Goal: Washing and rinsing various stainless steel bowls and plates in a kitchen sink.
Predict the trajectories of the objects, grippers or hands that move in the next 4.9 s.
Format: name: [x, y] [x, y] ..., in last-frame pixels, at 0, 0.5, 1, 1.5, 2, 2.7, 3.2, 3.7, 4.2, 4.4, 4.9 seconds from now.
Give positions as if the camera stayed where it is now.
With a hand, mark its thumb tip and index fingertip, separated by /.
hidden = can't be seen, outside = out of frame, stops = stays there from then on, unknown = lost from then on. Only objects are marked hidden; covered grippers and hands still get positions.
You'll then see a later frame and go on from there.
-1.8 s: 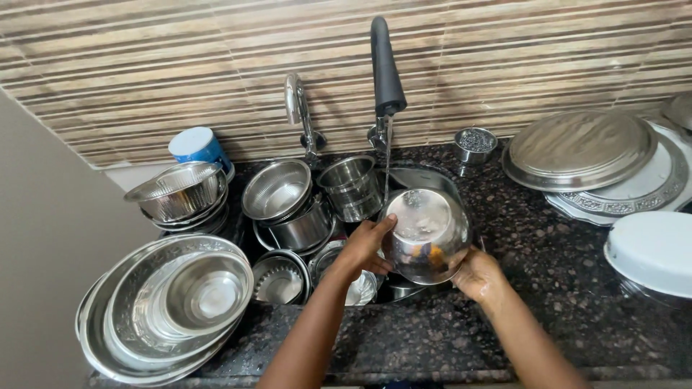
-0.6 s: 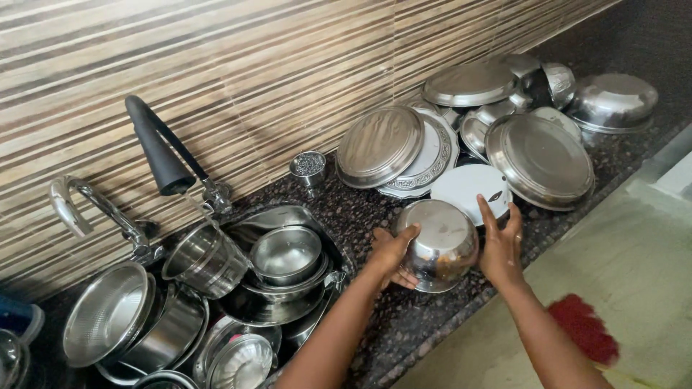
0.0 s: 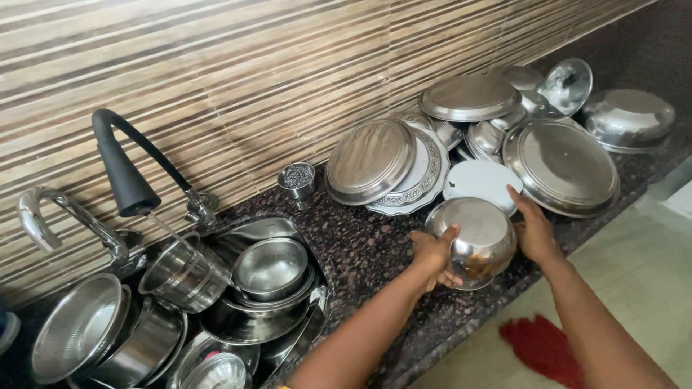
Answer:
round steel bowl with flared rim: [471, 242] [477, 218] [477, 220] [465, 226] [465, 212] [522, 173] [565, 166] [540, 162] hidden hidden hidden
cylindrical steel canister: [186, 274] [186, 274] [186, 274] [186, 274] [186, 274] [186, 274] [186, 274] [186, 274] [186, 274] [182, 263] [230, 285]
white round container: [482, 185] [481, 171] [481, 171] [481, 171] [481, 171] [510, 133] [523, 127] [503, 124] hidden hidden hidden
round steel plate: [370, 161] [370, 161] [370, 161] [370, 161] [364, 159] [427, 124] [440, 117] [426, 123] hidden hidden hidden
large steel plate: [561, 166] [551, 159] [551, 159] [551, 159] [551, 159] [580, 111] [592, 104] [560, 104] hidden hidden hidden
wide steel plate: [469, 97] [469, 97] [469, 97] [469, 97] [469, 97] [499, 74] [507, 69] [484, 74] hidden hidden hidden
small shiny steel bowl: [567, 86] [574, 74] [574, 74] [574, 74] [574, 74] [574, 74] [574, 74] [574, 74] hidden hidden hidden
left hand: [456, 226]/[414, 234] [468, 205]/[427, 219] [368, 253]/[368, 251] [316, 284]/[303, 260] [395, 219]/[393, 161] [430, 172]/[457, 142] [438, 159]/[468, 134] [379, 210]/[384, 203] [216, 321]/[217, 314] [197, 359]/[198, 350] [149, 295]/[131, 296]
right hand: [516, 225]/[512, 188] [530, 203]/[532, 189] [481, 228]/[491, 205] [443, 237]/[471, 189] [436, 241]/[472, 206] [490, 204]/[532, 167] [538, 197]/[579, 155] [445, 200]/[461, 173] [247, 266]/[234, 251] [197, 260]/[164, 242] [199, 251]/[198, 253]

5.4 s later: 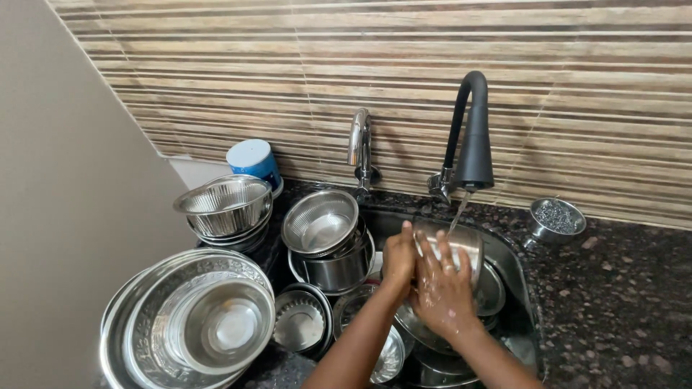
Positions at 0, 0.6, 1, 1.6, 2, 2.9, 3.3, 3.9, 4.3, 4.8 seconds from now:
cylindrical steel canister: [447, 255] [439, 241] [433, 229] [443, 267] [450, 270] [453, 234] [461, 241] [451, 232] [442, 244] [450, 244]
left hand: [407, 223]/[421, 245] [418, 221]/[424, 240] [398, 210]/[416, 231] [431, 234]/[428, 247] [467, 238]/[460, 226] [418, 204]/[428, 205] [484, 238]/[463, 196] [415, 210]/[410, 197] [395, 238]/[428, 239] [397, 241]/[433, 262]
right hand: [411, 288]/[417, 237] [419, 283]/[422, 214] [427, 233]/[427, 206] [466, 240]/[473, 211] [464, 252]/[461, 239] [493, 234]/[490, 233] [499, 242]/[481, 236] [480, 251]/[473, 242] [479, 244]/[459, 244] [423, 279]/[430, 277]

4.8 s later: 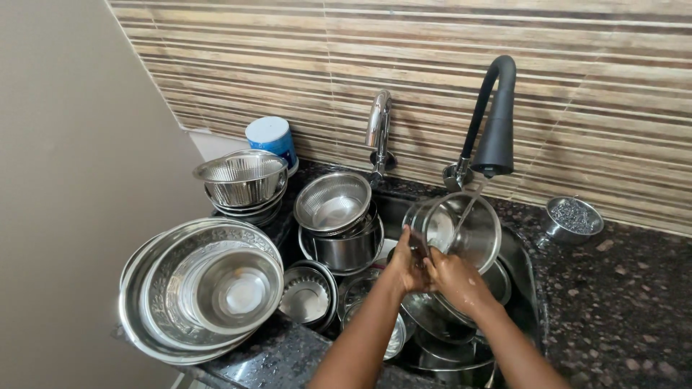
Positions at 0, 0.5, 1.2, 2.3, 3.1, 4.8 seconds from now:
cylindrical steel canister: [454, 232] [488, 270] [447, 250] [465, 244] [456, 241] hidden
left hand: [402, 226]/[436, 249] [429, 272]/[461, 291] [409, 263]/[434, 282] [433, 225]/[421, 212] [409, 240]/[417, 255] [452, 279]/[453, 288]
right hand: [423, 260]/[431, 261] [454, 287]/[455, 289] [438, 295]/[415, 265] [507, 260]/[498, 257] [464, 243]/[462, 227] unknown

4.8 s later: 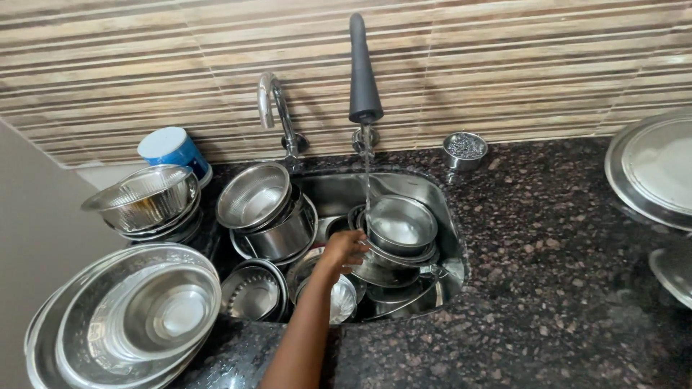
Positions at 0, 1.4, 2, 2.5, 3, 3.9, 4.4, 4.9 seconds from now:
deep steel pot with flat rim: [401, 225] [397, 229] [384, 207] [373, 221] [364, 206] [364, 198] [341, 185] [348, 187]
left hand: [359, 232]/[364, 240] [385, 228]/[388, 225] [348, 198]/[353, 206] [337, 218]/[340, 221] [330, 191]/[342, 200] [335, 186]/[345, 199] [313, 174]/[324, 177] [296, 176]/[313, 179]

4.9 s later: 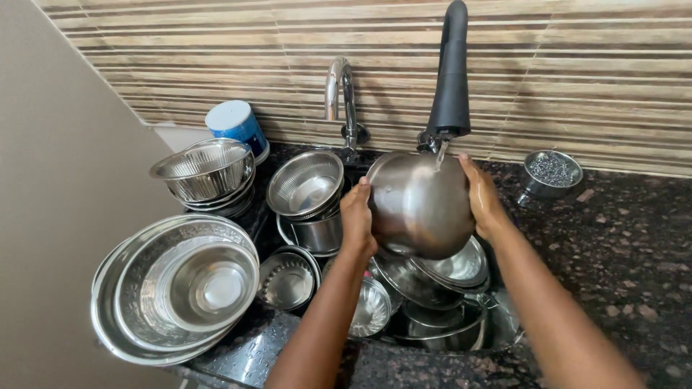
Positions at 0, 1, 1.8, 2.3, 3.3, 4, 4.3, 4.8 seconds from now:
deep steel pot with flat rim: [421, 204] [434, 200] [432, 228] [424, 227] [432, 243] [412, 222] [410, 220] [415, 223]
left hand: [363, 180]/[380, 185] [377, 170]/[397, 180] [424, 196]/[426, 183] [394, 228]/[370, 216] [383, 236]/[384, 220] [376, 223]/[359, 210] [370, 215]/[360, 204] [386, 226]/[365, 202]
right hand: [456, 160]/[443, 161] [480, 170]/[455, 177] [441, 261]/[443, 238] [389, 254]/[384, 234] [407, 233]/[396, 232] [380, 226]/[370, 235] [411, 269]/[409, 263] [396, 269]/[399, 259]

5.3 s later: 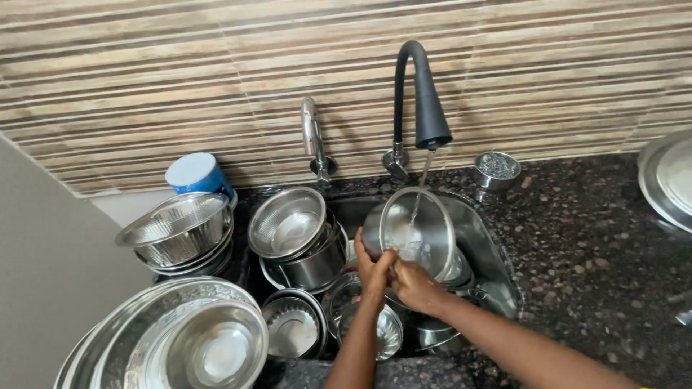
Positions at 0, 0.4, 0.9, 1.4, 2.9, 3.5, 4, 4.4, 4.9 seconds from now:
deep steel pot with flat rim: [412, 234] [422, 254] [432, 248] [407, 235] [383, 221] [438, 189] [416, 217] [442, 219] [401, 248]
left hand: [397, 248]/[361, 228] [400, 254]/[371, 231] [389, 248]/[388, 235] [365, 243]/[386, 248] [352, 252]/[379, 248] [401, 215]/[435, 219] [385, 242]/[423, 252] [413, 253]/[450, 257] [364, 278]/[397, 262]
right hand: [394, 281]/[392, 270] [424, 260]/[417, 247] [393, 243]/[394, 245] [380, 272]/[386, 273] [399, 190]/[395, 192] [445, 179]/[431, 176] [403, 221]/[396, 207] [414, 251]/[403, 220] [436, 239]/[423, 218]

